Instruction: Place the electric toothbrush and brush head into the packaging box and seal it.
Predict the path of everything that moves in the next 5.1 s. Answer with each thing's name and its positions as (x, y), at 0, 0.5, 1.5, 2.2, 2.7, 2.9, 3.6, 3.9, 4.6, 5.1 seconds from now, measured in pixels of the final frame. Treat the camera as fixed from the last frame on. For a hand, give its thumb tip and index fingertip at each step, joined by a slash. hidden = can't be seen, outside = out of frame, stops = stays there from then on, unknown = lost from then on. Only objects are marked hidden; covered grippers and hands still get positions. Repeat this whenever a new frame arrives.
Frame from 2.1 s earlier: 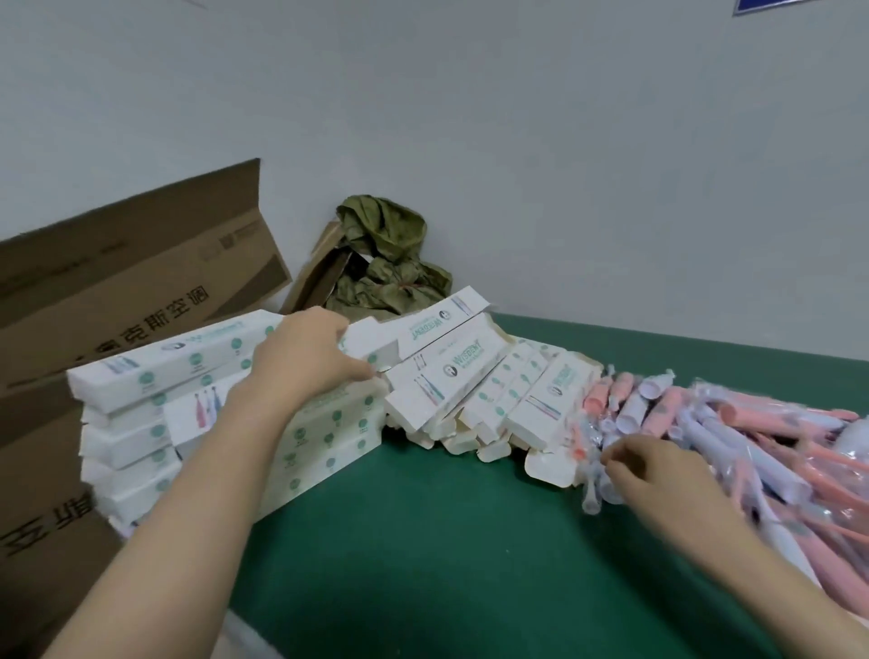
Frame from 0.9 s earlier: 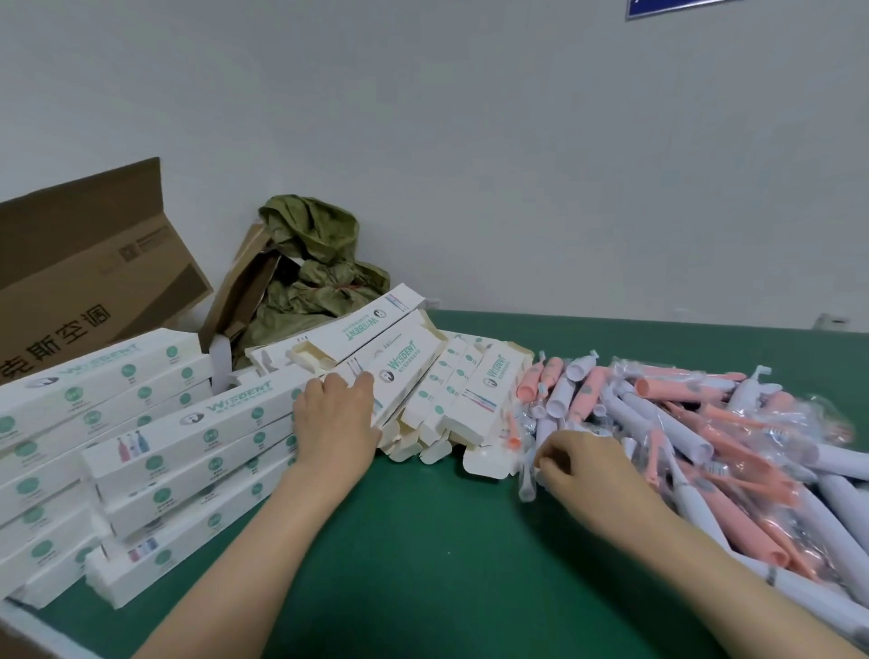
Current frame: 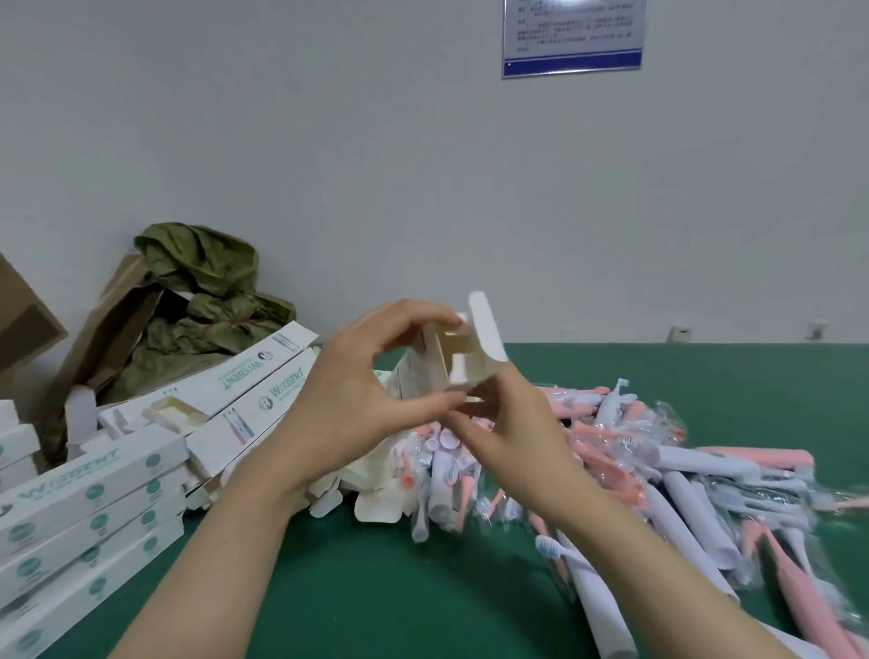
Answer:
white Wisdent toothbrush box: (445, 364) (401, 412) (310, 368) (363, 479) (353, 491) (358, 489) (307, 459) (306, 483) (316, 480) (315, 478)
white electric toothbrush: hidden hidden hidden hidden (532, 455) (532, 455) (534, 437) (561, 352) (453, 385) (377, 438)
left hand: (471, 395)/(471, 322) (452, 432)/(405, 362) (385, 371)/(301, 328) (446, 437)/(442, 394) (436, 442)/(426, 439) (446, 478)/(434, 425) (374, 414)/(361, 367) (398, 448)/(380, 397) (409, 443)/(381, 386) (405, 426)/(368, 371)
right hand: (445, 406)/(433, 369) (441, 383)/(425, 327) (476, 345)/(466, 320) (455, 372)/(431, 410) (440, 405)/(436, 449) (444, 408)/(420, 445) (564, 443)/(562, 440) (602, 314)/(607, 299) (498, 344)/(510, 333) (501, 376)/(478, 377)

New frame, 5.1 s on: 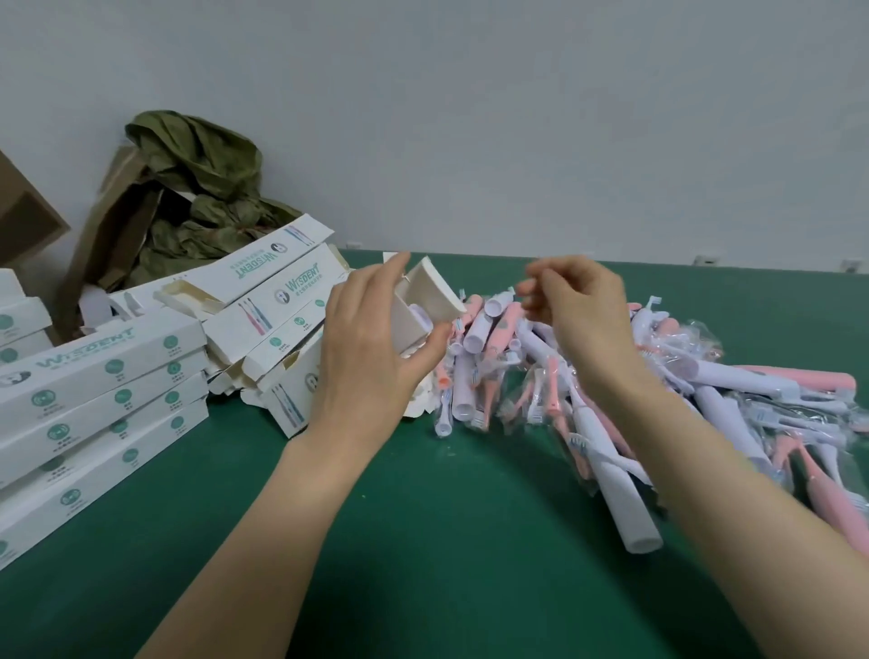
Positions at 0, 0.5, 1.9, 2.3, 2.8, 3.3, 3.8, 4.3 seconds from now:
wrapped white brush head: hidden hidden (449, 256) (422, 268) (414, 294) hidden hidden hidden
wrapped white brush head: hidden hidden hidden hidden hidden (535, 395) (524, 395) (473, 280)
left hand: (440, 318)/(400, 255) (446, 330)/(415, 262) (448, 331)/(396, 260) (446, 328)/(386, 254) (448, 317)/(385, 244) (444, 321)/(384, 252) (443, 326)/(391, 250) (448, 339)/(404, 258)
right hand: (545, 273)/(521, 271) (502, 373)/(512, 373) (435, 263)/(434, 268) (403, 265)/(424, 298) (405, 269)/(418, 271) (486, 269)/(465, 264) (523, 385)/(517, 383) (500, 258)/(497, 261)

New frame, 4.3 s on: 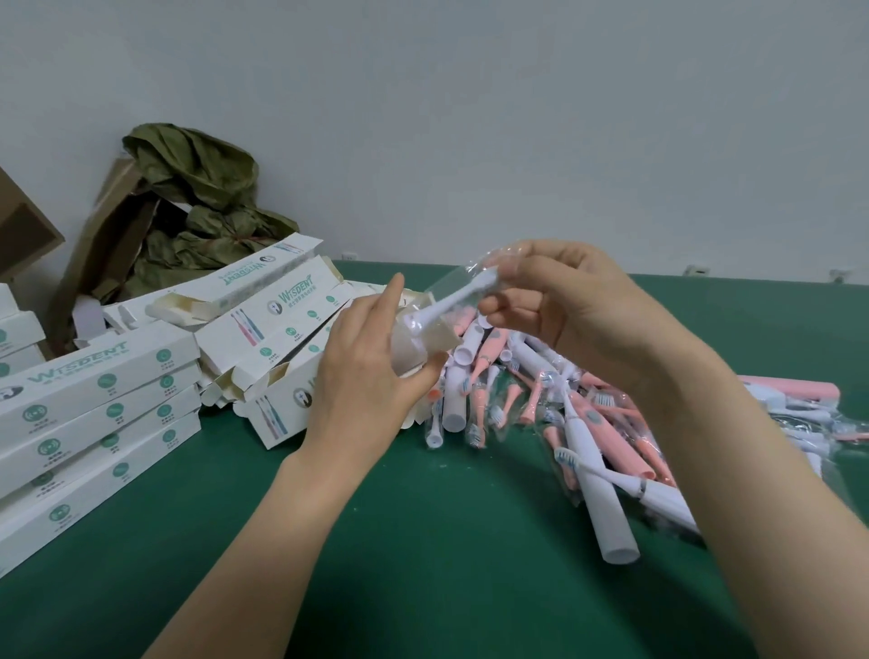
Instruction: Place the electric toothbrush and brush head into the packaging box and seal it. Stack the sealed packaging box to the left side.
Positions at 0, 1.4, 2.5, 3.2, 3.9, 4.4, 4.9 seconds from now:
white Wisdent toothbrush box: (339, 378) (397, 303) (391, 327) (374, 352) (381, 337) outside outside
left hand: (438, 352)/(395, 272) (464, 323)/(378, 228) (464, 341)/(417, 289) (464, 355)/(424, 294) (473, 359)/(431, 270) (127, 371)/(81, 313) (199, 324)/(165, 270)
right hand: (486, 274)/(483, 277) (444, 273)/(437, 296) (464, 260)/(429, 245) (448, 289)/(434, 255) (509, 257)/(471, 242) (450, 346)/(442, 345) (456, 389)/(446, 395)

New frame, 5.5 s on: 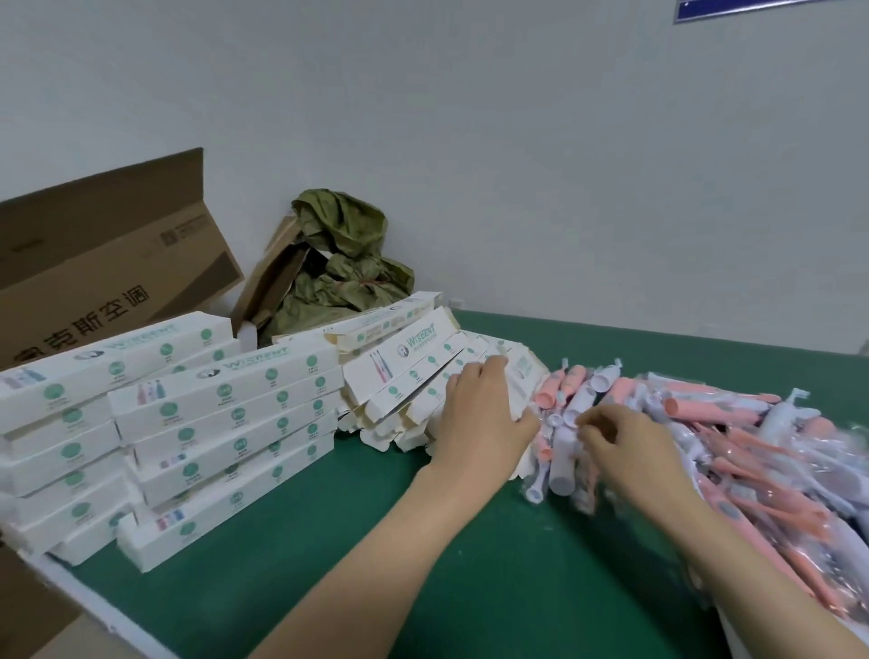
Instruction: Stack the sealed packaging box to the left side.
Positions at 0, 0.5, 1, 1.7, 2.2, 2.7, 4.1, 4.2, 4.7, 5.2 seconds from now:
white Wisdent toothbrush box: (513, 387) (541, 351) (583, 309) (604, 335) (572, 356) (542, 356) (540, 386) (544, 388) (468, 396) (462, 398)
left hand: (531, 398)/(505, 350) (511, 368)/(534, 298) (612, 330)/(589, 251) (646, 369)/(616, 281) (619, 381)/(576, 326) (584, 369)/(553, 323) (579, 356)/(575, 367) (605, 380)/(587, 354) (539, 373)/(516, 325) (538, 372)/(515, 324)
right hand: (587, 425)/(575, 413) (568, 409)/(599, 322) (536, 390)/(572, 332) (657, 300)/(633, 277) (601, 321)/(588, 296) (553, 349)/(535, 306) (596, 342)/(569, 375) (607, 336)/(574, 366) (569, 476)/(544, 464) (570, 480)/(558, 478)

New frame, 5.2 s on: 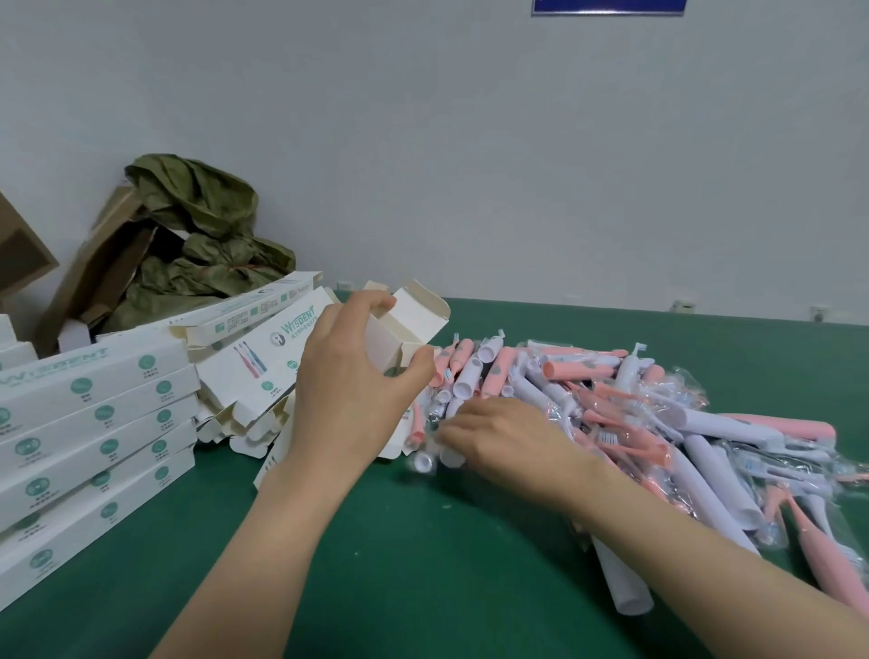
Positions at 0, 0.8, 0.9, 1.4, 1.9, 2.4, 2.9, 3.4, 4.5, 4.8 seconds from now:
white Wisdent toothbrush box: (346, 387) (331, 448) (344, 439) (352, 408) (359, 412) (367, 435) (382, 430) (361, 430) (344, 427) (344, 430)
white electric toothbrush: (454, 432) (534, 323) (506, 333) hidden hidden hidden hidden hidden hidden hidden
wrapped white brush head: (425, 455) (425, 455) (425, 455) (425, 455) (528, 384) (479, 353) (476, 339) hidden hidden hidden
wrapped white brush head: hidden (458, 445) (458, 445) (458, 445) (458, 445) (458, 445) (458, 445) (458, 445) (490, 344) (441, 350)
left hand: (428, 349)/(400, 298) (448, 385)/(423, 342) (458, 384)/(437, 337) (432, 353)/(405, 312) (450, 367)/(417, 325) (480, 398)/(449, 336) (500, 401)/(452, 321) (472, 387)/(426, 317) (453, 380)/(402, 315) (451, 388)/(408, 322)
right hand: (467, 454)/(456, 454) (574, 296)/(588, 269) (540, 305)/(553, 277) (460, 403)/(454, 407) (535, 364)/(527, 378) (506, 348)/(497, 353) (491, 330)/(500, 317) (469, 375)/(419, 357) (487, 335)/(493, 332) (438, 340)/(437, 333)

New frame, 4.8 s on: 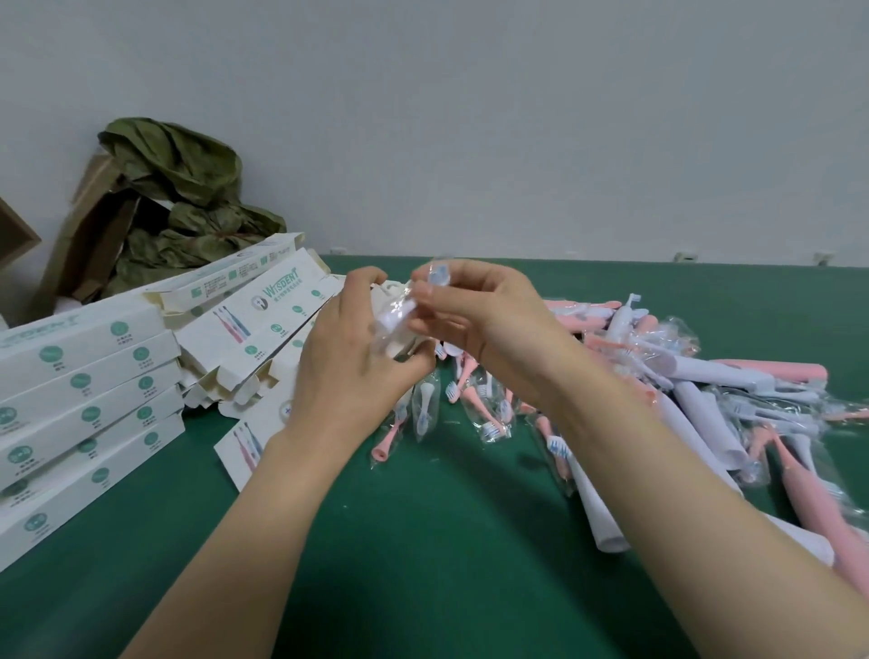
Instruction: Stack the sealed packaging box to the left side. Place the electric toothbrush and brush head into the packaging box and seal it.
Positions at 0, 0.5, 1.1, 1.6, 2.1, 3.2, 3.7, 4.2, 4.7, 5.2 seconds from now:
white Wisdent toothbrush box: (323, 387) (335, 381) (335, 379) (352, 368) (345, 374) (346, 365) (97, 532) (56, 549) stops
wrapped white brush head: (411, 299) (438, 276) hidden hidden hidden hidden hidden hidden hidden hidden
unsealed white Wisdent box: hidden hidden hidden hidden hidden hidden (307, 336) (307, 336) (327, 327) (310, 337)
left hand: (431, 341)/(385, 275) (442, 340)/(395, 270) (449, 347)/(400, 267) (467, 367)/(411, 249) (429, 311)/(400, 280) (427, 326)/(401, 283) (248, 438)/(202, 421) (281, 348)/(267, 347) (325, 347)/(298, 347) (338, 354)/(311, 344)
right hand: (412, 291)/(411, 283) (453, 267)/(445, 272) (414, 309)/(391, 302) (453, 264)/(454, 323) (445, 265)/(424, 313) (427, 309)/(412, 289) (423, 372)/(412, 374) (457, 385)/(465, 403) (455, 379)/(459, 397) (456, 380)/(464, 402)

